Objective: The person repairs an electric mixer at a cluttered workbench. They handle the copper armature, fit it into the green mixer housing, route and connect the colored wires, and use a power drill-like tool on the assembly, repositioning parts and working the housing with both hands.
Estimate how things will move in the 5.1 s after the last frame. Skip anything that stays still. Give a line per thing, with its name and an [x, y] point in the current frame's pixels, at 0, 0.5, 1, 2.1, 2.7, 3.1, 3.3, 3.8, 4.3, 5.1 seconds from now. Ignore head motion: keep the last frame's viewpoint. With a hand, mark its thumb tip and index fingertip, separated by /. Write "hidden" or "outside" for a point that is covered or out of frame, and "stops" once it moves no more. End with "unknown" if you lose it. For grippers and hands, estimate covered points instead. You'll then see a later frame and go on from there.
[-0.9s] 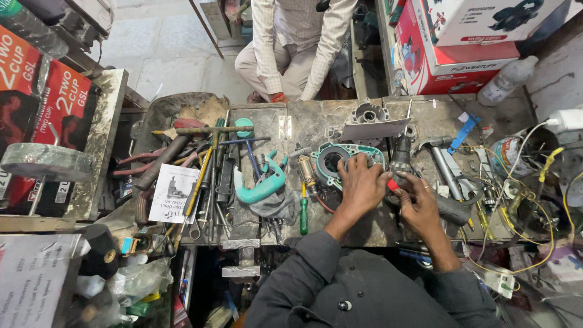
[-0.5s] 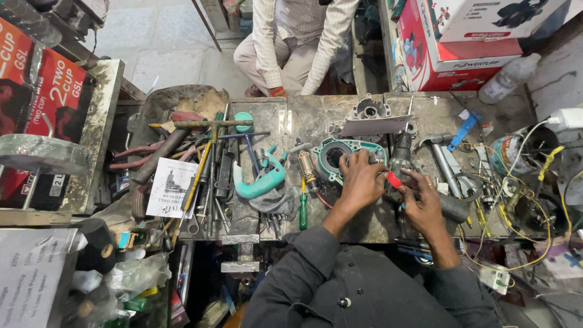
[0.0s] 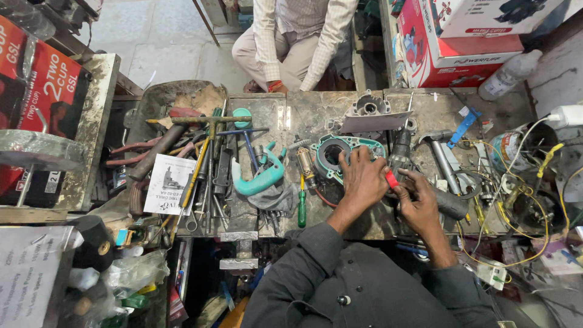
red electrical tape roll: [391, 179] [394, 181] hidden [443, 200] [427, 177] [426, 167] stops
left hand: [388, 170]/[383, 166] [392, 171]/[384, 166] [389, 170]/[383, 166] [392, 170]/[388, 169] [387, 176]/[377, 168] [384, 183]/[373, 165] [380, 193]/[370, 172] [382, 198]/[375, 171] [379, 198]/[374, 179] [358, 210]/[361, 189]
right hand: [396, 187]/[401, 171] [398, 188]/[403, 172] [392, 177]/[392, 170] [450, 204]/[437, 208] [419, 178]/[437, 164] [388, 171]/[386, 168] [386, 169]/[382, 168] [378, 168]/[383, 165] [376, 170]/[384, 165] [376, 171]/[372, 169]

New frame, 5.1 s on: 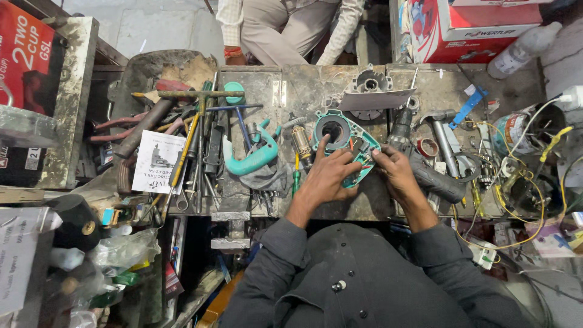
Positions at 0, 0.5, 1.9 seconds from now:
teal curved handle cover: [255, 160] [255, 160] [356, 164]
left hand: [354, 190]/[358, 169] [347, 192]/[349, 171] [348, 187]/[342, 159]
right hand: [375, 151]/[370, 149] [371, 161]/[368, 156] [366, 171]/[358, 164]

